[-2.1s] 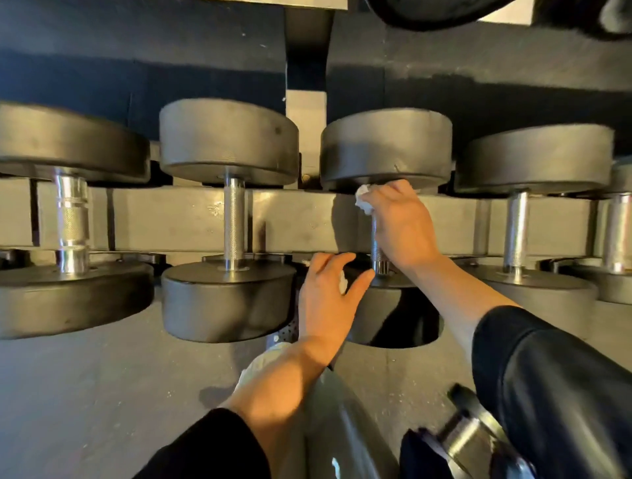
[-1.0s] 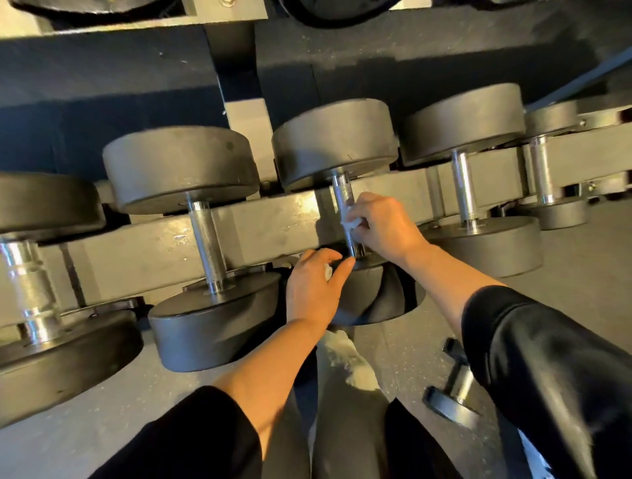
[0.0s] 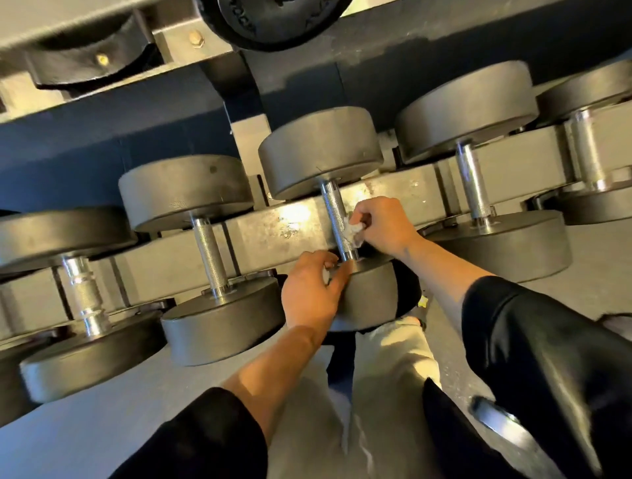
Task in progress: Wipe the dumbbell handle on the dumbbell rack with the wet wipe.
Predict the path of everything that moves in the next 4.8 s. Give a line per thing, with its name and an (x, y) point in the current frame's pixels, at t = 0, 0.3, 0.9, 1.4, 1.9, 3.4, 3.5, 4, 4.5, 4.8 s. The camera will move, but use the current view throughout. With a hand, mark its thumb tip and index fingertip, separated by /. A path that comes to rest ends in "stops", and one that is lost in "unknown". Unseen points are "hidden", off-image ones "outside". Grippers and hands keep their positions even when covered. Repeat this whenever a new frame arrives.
crumpled white wet wipe: (353, 231) (357, 230) (392, 206) (448, 167) (470, 219) (491, 202) (494, 199) (519, 174) (617, 131) (592, 118)
balled-up white wet wipe: (326, 275) (328, 273) (379, 225) (460, 228) (459, 232) (488, 206) (491, 206) (500, 196) (581, 173) (595, 184)
left hand: (348, 259)/(337, 261) (345, 256)/(335, 258) (386, 214)/(382, 207) (473, 212)/(460, 210) (466, 217)/(464, 220) (500, 194)/(496, 200) (501, 195)/(497, 199) (508, 185)/(514, 185) (586, 165)/(593, 173) (624, 178)/(597, 165)
right hand: (358, 244)/(353, 229) (362, 230)/(353, 222) (396, 206)/(387, 201) (472, 186)/(456, 178) (489, 212)/(471, 214) (498, 203)/(490, 201) (499, 198)/(491, 197) (524, 185)/(523, 175) (629, 140)/(618, 123) (609, 129)/(593, 117)

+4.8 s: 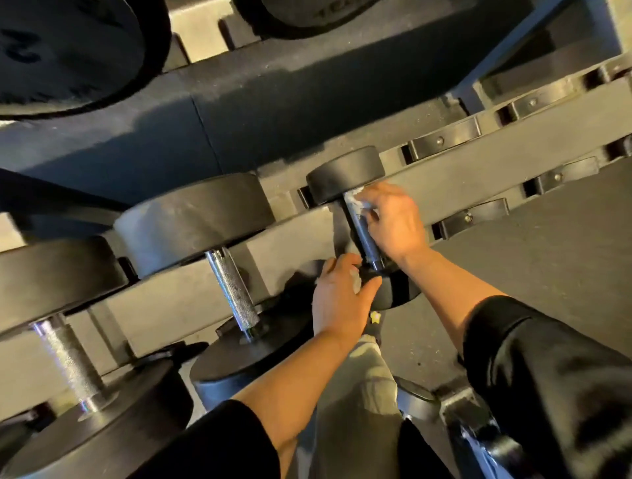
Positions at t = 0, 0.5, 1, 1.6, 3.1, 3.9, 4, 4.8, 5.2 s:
crumpled white wet wipe: (358, 201) (372, 257) (370, 202) (382, 213) (356, 228) (517, 159) (578, 140) outside outside
balled-up white wet wipe: (355, 281) (365, 283) (373, 274) (375, 280) (352, 288) (451, 188) (509, 162) outside outside
left hand: (377, 276)/(360, 257) (397, 284)/(368, 266) (403, 269)/(374, 253) (404, 268)/(371, 258) (375, 279)/(347, 264) (481, 189)/(461, 167) (540, 162)/(525, 142) outside outside
right hand: (374, 213)/(359, 200) (389, 259)/(372, 253) (372, 207)/(365, 195) (389, 220)/(376, 209) (381, 233)/(361, 229) (535, 171)/(519, 160) (599, 154)/(583, 141) outside outside

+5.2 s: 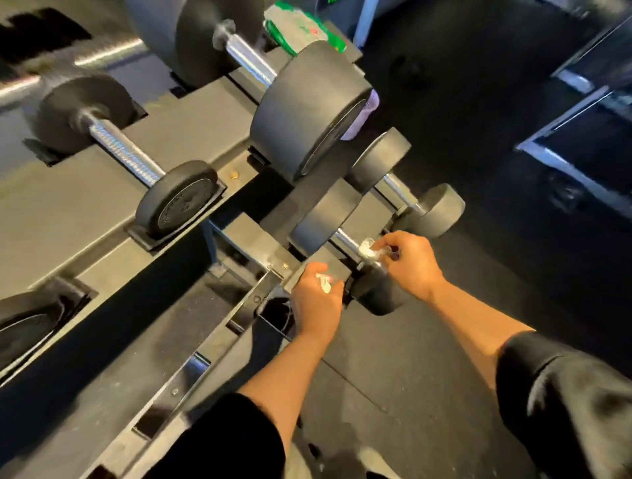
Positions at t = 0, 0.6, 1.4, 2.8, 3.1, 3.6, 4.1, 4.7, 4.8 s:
crumpled white wet wipe: (369, 251) (378, 211) (373, 225) (372, 253) (347, 224) (373, 252) (349, 235) (342, 245) (347, 249)
balled-up white wet wipe: (324, 282) (356, 238) (374, 258) (382, 259) (382, 260) (383, 258) (383, 259) (378, 260) (377, 259)
left hand: (339, 280)/(329, 266) (365, 230)/(357, 230) (376, 251)/(365, 251) (380, 250)/(371, 255) (381, 251)/(372, 255) (381, 251)/(374, 254) (382, 250)/(373, 255) (377, 255)/(369, 257) (376, 257)/(369, 258)
right hand: (389, 259)/(374, 248) (393, 207)/(380, 208) (381, 221)/(373, 224) (374, 254)/(371, 255) (351, 220)/(343, 220) (374, 253)/(366, 254) (355, 236)/(347, 236) (355, 247)/(346, 246) (361, 247)/(353, 248)

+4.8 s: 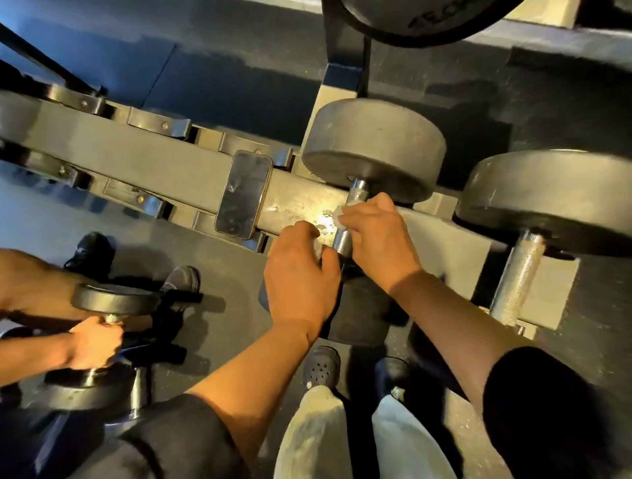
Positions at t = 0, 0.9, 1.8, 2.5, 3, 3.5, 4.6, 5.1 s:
crumpled white wet wipe: (339, 216) (332, 215) (368, 239) (374, 218) (364, 233) (486, 239) (554, 272) (539, 304)
balled-up white wet wipe: (318, 249) hidden (290, 247) (331, 245) (327, 246) (469, 262) (486, 284) (515, 302)
left hand: (320, 245)/(315, 234) (283, 246)/(299, 238) (286, 243)/(302, 230) (332, 245)/(340, 243) (331, 242)/(338, 239) (471, 264)/(482, 247) (490, 280)/(505, 276) (526, 300)/(533, 298)
right hand: (357, 242)/(344, 224) (356, 243)/(338, 237) (386, 248)/(369, 238) (370, 218)/(366, 211) (364, 231)/(360, 223) (488, 241)/(481, 221) (563, 291)/(566, 273) (525, 294)/(524, 287)

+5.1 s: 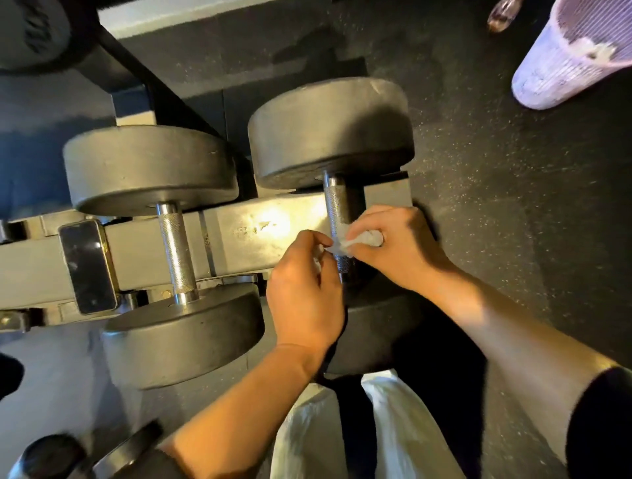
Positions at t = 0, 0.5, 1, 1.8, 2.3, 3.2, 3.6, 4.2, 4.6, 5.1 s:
crumpled white wet wipe: (355, 242) (362, 193) (365, 236) (369, 264) (357, 264) (298, 229) (323, 222) (308, 229) (323, 214) (455, 116)
balled-up white wet wipe: (318, 258) (318, 258) (316, 260) (322, 262) (317, 270) (275, 269) (283, 266) (282, 269) (319, 241) (391, 188)
left hand: (324, 251)/(334, 245) (324, 252)/(338, 250) (320, 252)/(333, 252) (341, 253)/(342, 226) (335, 251)/(326, 223) (269, 259)/(279, 252) (277, 264)/(274, 246) (277, 262)/(275, 245) (277, 261)/(280, 247) (377, 159)/(378, 110)
right hand: (338, 240)/(339, 233) (366, 204)/(362, 195) (356, 250)/(353, 242) (363, 270)/(360, 256) (346, 266)/(344, 262) (330, 238)/(307, 241) (355, 235)/(332, 224) (325, 226)/(312, 224) (358, 223)/(330, 217) (469, 140)/(456, 109)

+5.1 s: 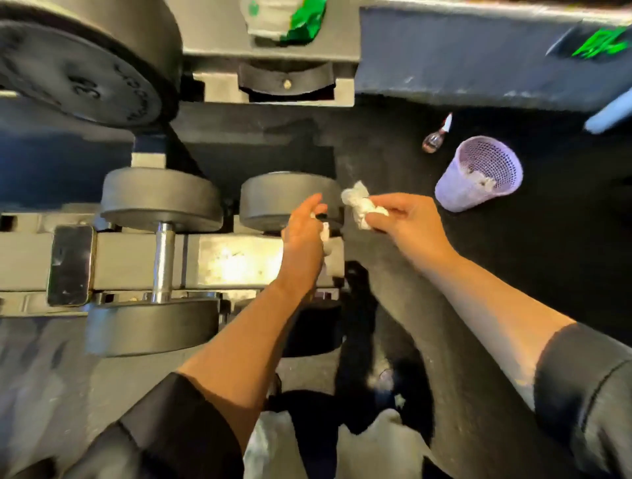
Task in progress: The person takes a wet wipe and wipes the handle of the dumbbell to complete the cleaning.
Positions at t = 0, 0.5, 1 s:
crumpled white wet wipe: (359, 204) outside outside
balled-up white wet wipe: (324, 235) outside hidden
left hand: (318, 218)/(322, 193) outside outside
right hand: (365, 218)/(361, 201) outside outside

